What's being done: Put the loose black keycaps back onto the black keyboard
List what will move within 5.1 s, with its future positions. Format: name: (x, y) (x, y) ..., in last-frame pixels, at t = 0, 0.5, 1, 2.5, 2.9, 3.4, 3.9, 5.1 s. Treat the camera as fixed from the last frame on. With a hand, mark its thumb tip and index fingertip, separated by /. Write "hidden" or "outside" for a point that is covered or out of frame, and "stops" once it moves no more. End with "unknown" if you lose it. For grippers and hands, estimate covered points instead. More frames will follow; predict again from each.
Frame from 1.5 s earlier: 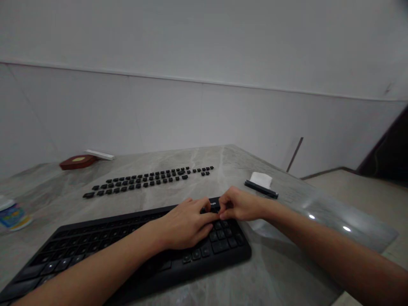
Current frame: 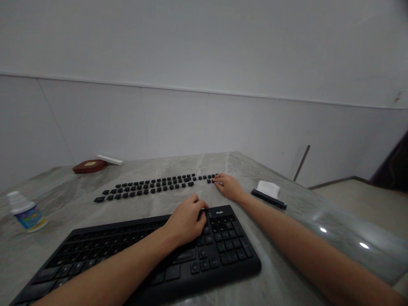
small black keycap: (214, 180) (219, 190) (219, 205) (219, 223) (220, 222) (225, 227) (225, 227) hidden
left hand: (203, 213)/(209, 210) (203, 213)/(209, 211) (216, 215)/(224, 199) (203, 220)/(215, 223) (204, 222)/(218, 226) (211, 229)/(227, 235) (210, 230)/(228, 237) (195, 211)/(205, 211)
right hand: (215, 183)/(212, 182) (220, 192)/(219, 190) (223, 210)/(218, 191) (225, 230)/(224, 232) (228, 231)/(225, 232) (232, 229)/(229, 235) (233, 231)/(244, 239) (223, 194)/(219, 190)

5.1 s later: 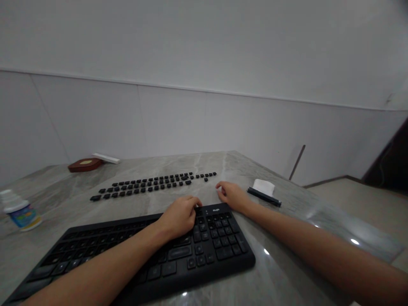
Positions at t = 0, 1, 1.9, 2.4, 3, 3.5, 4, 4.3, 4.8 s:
black keyboard: (148, 252) (148, 252) (148, 252) (148, 252) (148, 252) (148, 252) (148, 252) (157, 253) (158, 253)
small black keycap: (206, 179) (220, 195) (211, 210) (212, 222) (212, 223) (212, 226) hidden hidden hidden
left hand: (192, 209)/(202, 209) (193, 210)/(202, 210) (207, 214)/(211, 211) (203, 222)/(213, 228) (198, 220)/(213, 228) (199, 221)/(214, 229) (203, 227)/(209, 233) (162, 218)/(177, 213) (84, 225)/(68, 241)
right hand: (219, 192)/(215, 189) (221, 196)/(220, 197) (214, 214)/(209, 201) (214, 228)/(215, 228) (215, 228)/(217, 232) (217, 230)/(217, 235) (216, 232)/(219, 239) (218, 206)/(218, 210) (217, 205)/(219, 196)

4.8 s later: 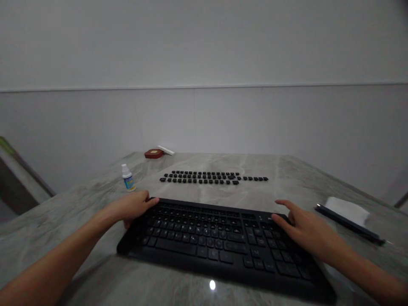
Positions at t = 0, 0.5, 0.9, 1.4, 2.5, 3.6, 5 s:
black keyboard: (214, 238) (232, 235) stops
wide black keycap: (163, 179) (163, 179) (163, 179) (164, 179) (162, 187) (163, 204) (159, 209)
left hand: (159, 197)/(150, 205) (174, 203)/(166, 213) (157, 186)/(158, 185) (162, 185)/(166, 179) (162, 190)/(163, 189) (168, 216)/(177, 201) (162, 219)/(161, 212)

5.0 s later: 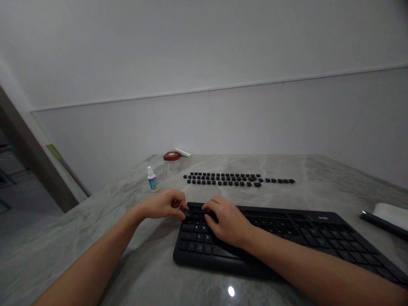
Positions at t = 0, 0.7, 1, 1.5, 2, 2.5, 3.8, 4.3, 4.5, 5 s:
wide black keycap: (183, 209) (188, 217) stops
left hand: (187, 219)/(185, 212) (189, 225)/(186, 218) (188, 226)/(186, 220) (188, 223)/(185, 220) (187, 222)/(187, 220) (188, 220)/(185, 220) (186, 221)/(180, 223) (185, 219)/(185, 220) (185, 220)/(189, 218) (187, 221)/(190, 220)
right hand: (207, 216)/(202, 211) (205, 224)/(191, 220) (206, 226)/(189, 224) (207, 226)/(190, 222) (208, 225)/(190, 220) (207, 225)/(191, 219) (206, 226)/(191, 224) (206, 225)/(191, 220) (206, 225)/(191, 221) (207, 225)/(191, 224)

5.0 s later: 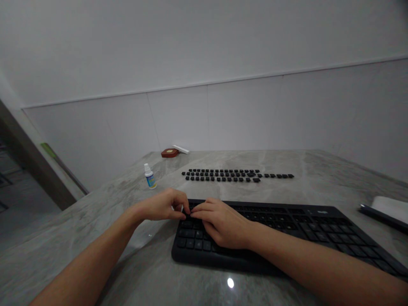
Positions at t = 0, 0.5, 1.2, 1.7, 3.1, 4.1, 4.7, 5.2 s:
small black keycap: (187, 178) (187, 178) (187, 178) (187, 178) (182, 184) (204, 200) stops
left hand: (185, 218)/(189, 217) (186, 218)/(188, 216) (185, 220)/(186, 223) (188, 214)/(173, 212) (180, 187)/(184, 188) (204, 206)/(214, 193) (201, 201)/(207, 196) (201, 200)/(199, 200)
right hand: (205, 222)/(189, 221) (205, 222)/(189, 220) (204, 223)/(189, 223) (200, 236)/(188, 224) (211, 206)/(204, 207) (205, 204)/(202, 205) (205, 202)/(203, 198) (207, 202)/(202, 197)

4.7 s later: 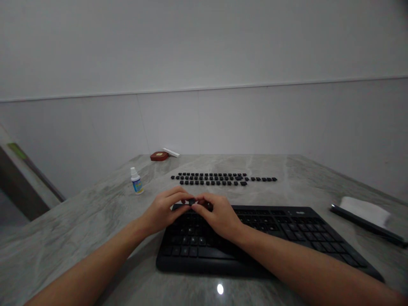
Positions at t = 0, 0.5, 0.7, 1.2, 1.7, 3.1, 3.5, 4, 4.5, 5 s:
small black keycap: (191, 202) (191, 202) (191, 203) (192, 202) (188, 215) (183, 221) stops
left hand: (189, 205)/(195, 200) (188, 204)/(187, 205) (188, 204)/(187, 205) (188, 206)/(191, 204) (187, 217)/(186, 215) (182, 225)/(183, 222) (182, 225)/(183, 222) (182, 226)/(180, 227) (184, 216)/(181, 223) (172, 195)/(173, 192)
right hand: (193, 206)/(190, 203) (194, 206)/(190, 202) (195, 208)/(190, 202) (196, 207)/(191, 196) (192, 215)/(190, 216) (195, 225)/(182, 225) (197, 225)/(181, 227) (199, 225)/(184, 228) (201, 224)/(185, 225) (201, 223)/(188, 221)

